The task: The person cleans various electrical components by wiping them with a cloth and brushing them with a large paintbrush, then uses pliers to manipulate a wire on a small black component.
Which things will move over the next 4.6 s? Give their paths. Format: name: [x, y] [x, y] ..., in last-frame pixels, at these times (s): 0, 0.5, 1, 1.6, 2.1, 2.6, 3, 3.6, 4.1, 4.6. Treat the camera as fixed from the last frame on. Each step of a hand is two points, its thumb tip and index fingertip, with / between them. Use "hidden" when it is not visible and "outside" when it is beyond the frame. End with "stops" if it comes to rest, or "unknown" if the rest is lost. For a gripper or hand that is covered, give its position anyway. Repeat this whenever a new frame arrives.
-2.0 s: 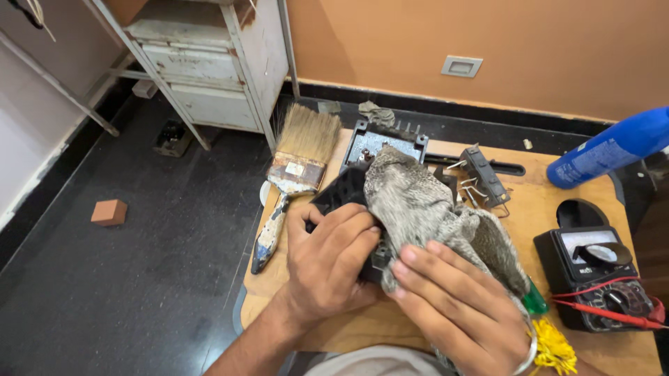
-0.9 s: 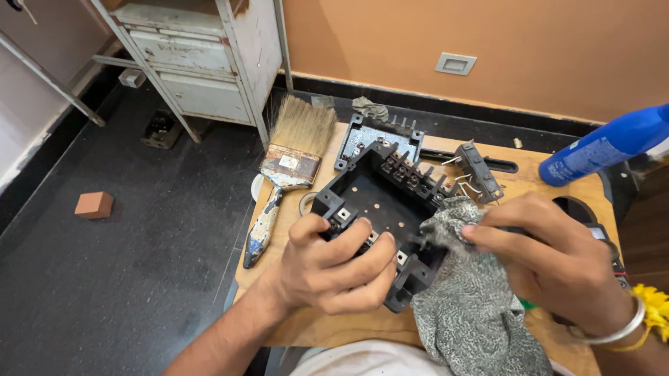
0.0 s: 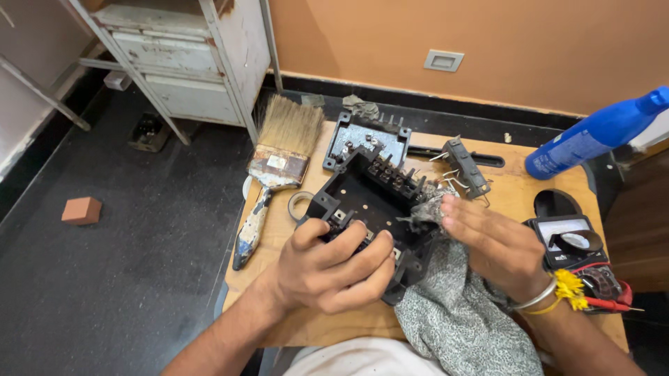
grey speckled cloth: [455, 298] [520, 283] [476, 290] [434, 309] [433, 313] [413, 287] [413, 305] stops
black plastic housing with metal terminals: [371, 214] [362, 246] [354, 260] [346, 265] [336, 267] [333, 273] [340, 271] [335, 275] [341, 271] [340, 271]
left hand: [377, 257]/[387, 265] [351, 283]/[351, 298] [327, 300]/[340, 291] [323, 305]/[341, 294] [339, 334]/[290, 238] [347, 333]/[272, 241] [352, 334]/[279, 242] [352, 330]/[279, 241] stops
right hand: [467, 222]/[447, 217] [576, 212]/[570, 196] [516, 203]/[502, 189] [360, 217]/[349, 202] [367, 222]/[360, 216] [317, 250]/[298, 244] [315, 257]/[301, 255] [316, 254]/[298, 245] [319, 270]/[300, 265] [317, 262]/[297, 256]

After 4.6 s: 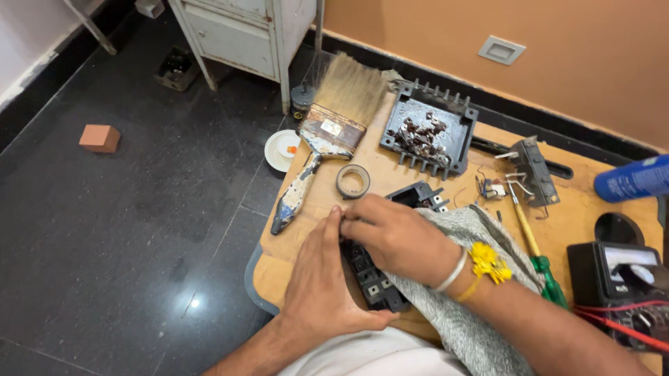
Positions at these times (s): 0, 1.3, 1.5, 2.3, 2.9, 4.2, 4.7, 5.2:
grey speckled cloth: [470, 308] [483, 318] [484, 317] [623, 349] [564, 348] [540, 354] [535, 348] [526, 346]
black plastic housing with metal terminals: [387, 253] [403, 252] [407, 251] [425, 246] stops
left hand: [388, 312]/[330, 209] [392, 305]/[356, 216] [395, 304]/[361, 214] [401, 310]/[366, 214] [407, 311]/[365, 207] [405, 304]/[368, 211] [404, 309]/[366, 215] [407, 302]/[364, 211]
right hand: [363, 239]/[345, 229] [419, 211]/[411, 193] [419, 226]/[416, 198] [584, 289]/[572, 278] [487, 278]/[483, 266] [509, 251]/[502, 243] [492, 239]/[487, 233] [484, 221]/[480, 215]

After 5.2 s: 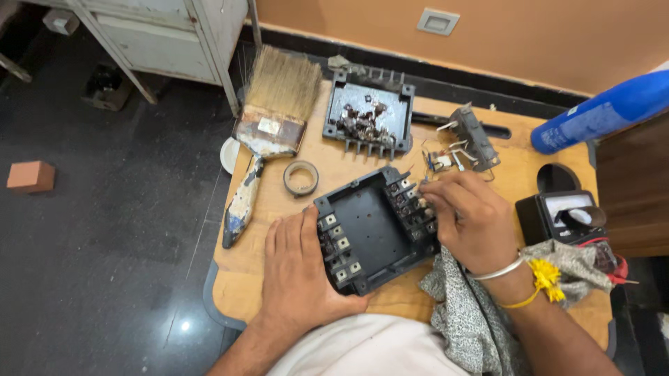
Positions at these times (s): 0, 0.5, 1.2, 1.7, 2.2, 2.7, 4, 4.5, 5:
grey speckled cloth: [481, 308] [474, 303] [466, 286] [460, 280] [469, 280] [465, 279] [441, 279] [444, 274] [441, 291]
black plastic housing with metal terminals: [374, 230] [370, 226] [370, 223] [371, 223] [371, 222] [371, 222] [356, 236] [357, 227] [357, 227]
left hand: [369, 287]/[310, 205] [370, 286]/[312, 202] [365, 284]/[310, 201] [364, 281]/[309, 199] [368, 287]/[307, 201] [364, 291]/[307, 202] [359, 295]/[302, 202] stops
right hand: [430, 193]/[424, 188] [419, 185]/[413, 181] [391, 162]/[386, 161] [391, 162]/[386, 159] [418, 171]/[406, 173] [415, 167]/[402, 166] [339, 207]/[321, 203] [367, 250]/[355, 247] [359, 226]/[345, 218]

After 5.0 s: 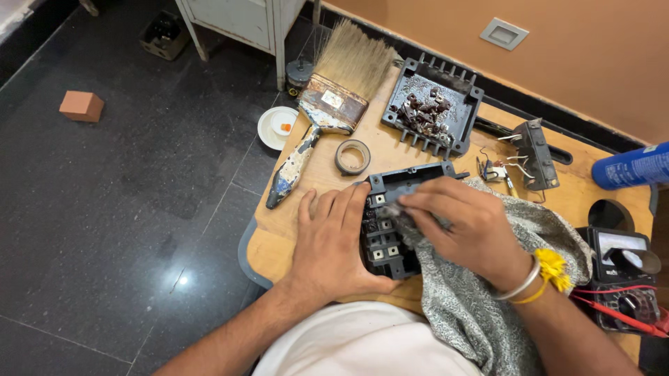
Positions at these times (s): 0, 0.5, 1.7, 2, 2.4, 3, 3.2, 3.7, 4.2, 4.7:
grey speckled cloth: [491, 292] [485, 289] [489, 275] [491, 276] [489, 277] [490, 274] [494, 250] [499, 246] [500, 251] [498, 274]
right hand: [414, 216]/[404, 205] [430, 209]/[404, 192] [411, 245]/[389, 235] [400, 237]/[386, 233] [395, 236]/[378, 232] [414, 238]/[401, 237] [390, 254]/[375, 250] [393, 261]/[378, 244] [413, 248]/[398, 242] [429, 254]/[411, 249]

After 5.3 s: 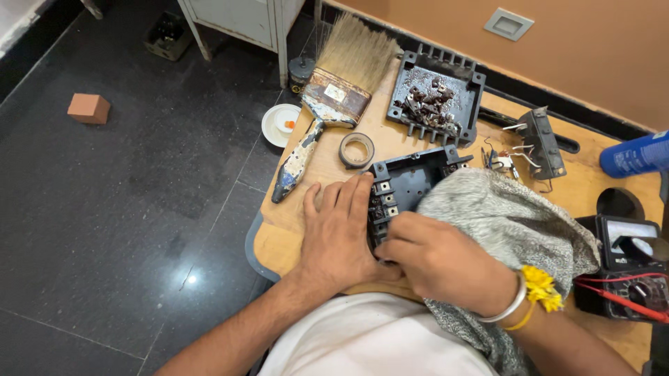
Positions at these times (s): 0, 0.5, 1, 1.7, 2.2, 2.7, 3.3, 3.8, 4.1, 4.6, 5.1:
grey speckled cloth: [507, 240] [513, 243] [529, 247] outside outside [539, 319] outside [627, 331] stops
black plastic housing with metal terminals: [416, 204] [420, 206] [427, 204] [434, 198] [420, 200] [424, 218] [455, 207] [459, 209] [467, 207] [476, 202] [476, 202]
green-handled yellow screwdriver: [517, 176] [517, 176] [517, 176] [517, 176] [517, 176] [517, 176] [517, 176] [602, 202] [640, 204] outside [621, 239]
left hand: [400, 270]/[363, 175] [399, 270]/[365, 178] [408, 266]/[370, 174] [419, 267]/[377, 163] [412, 272]/[370, 160] [414, 272]/[382, 171] [427, 260]/[426, 149] [430, 255]/[433, 148] [433, 255]/[442, 147] [491, 266]/[516, 131] [536, 137]/[556, 127]
right hand: [405, 265]/[387, 254] [459, 283]/[433, 270] [467, 275]/[440, 258] [655, 298]/[630, 275] [667, 324]/outside [521, 312]/[529, 308] [552, 293]/[565, 282] [556, 243]/[575, 227] [582, 245]/[589, 227] [648, 286]/[630, 250] [557, 289]/[565, 252]

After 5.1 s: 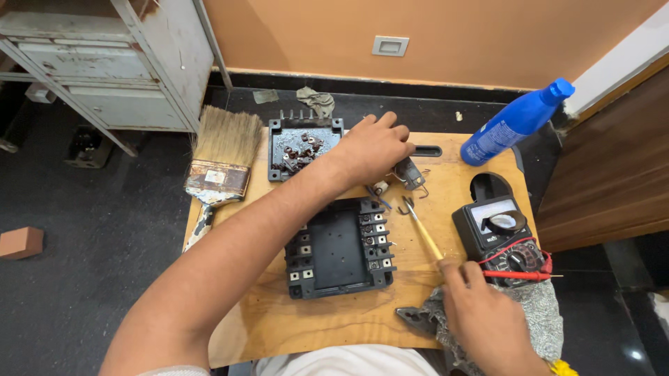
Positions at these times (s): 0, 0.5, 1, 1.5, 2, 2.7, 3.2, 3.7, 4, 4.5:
green-handled yellow screwdriver: [439, 257] [434, 260] [364, 290] stops
dark grey component with wire leads: [408, 170] [410, 163] [222, 132] [137, 179] [143, 176] [145, 151] [147, 132] [165, 151] [201, 142] [222, 138]
large worn paintbrush: [214, 183] [214, 183] [214, 183] [219, 187] [310, 93] [292, 97] [282, 116] [317, 93] [348, 74] [348, 99]
left hand: [389, 167]/[402, 154] [381, 169]/[398, 150] [224, 143]/[207, 123] [143, 194]/[118, 175] [155, 183]/[119, 172] [181, 160]/[131, 129] [169, 151]/[116, 123] [189, 158]/[161, 139] [207, 153]/[185, 139] [234, 148]/[213, 127]
right hand: [446, 296]/[445, 259] [440, 289]/[442, 256] [338, 226]/[332, 213] [195, 263]/[169, 259] [326, 63]/[342, 48] [323, 59]/[368, 26] [310, 79]/[351, 42] [331, 72]/[365, 33] [362, 48]/outside [374, 84]/[388, 34]

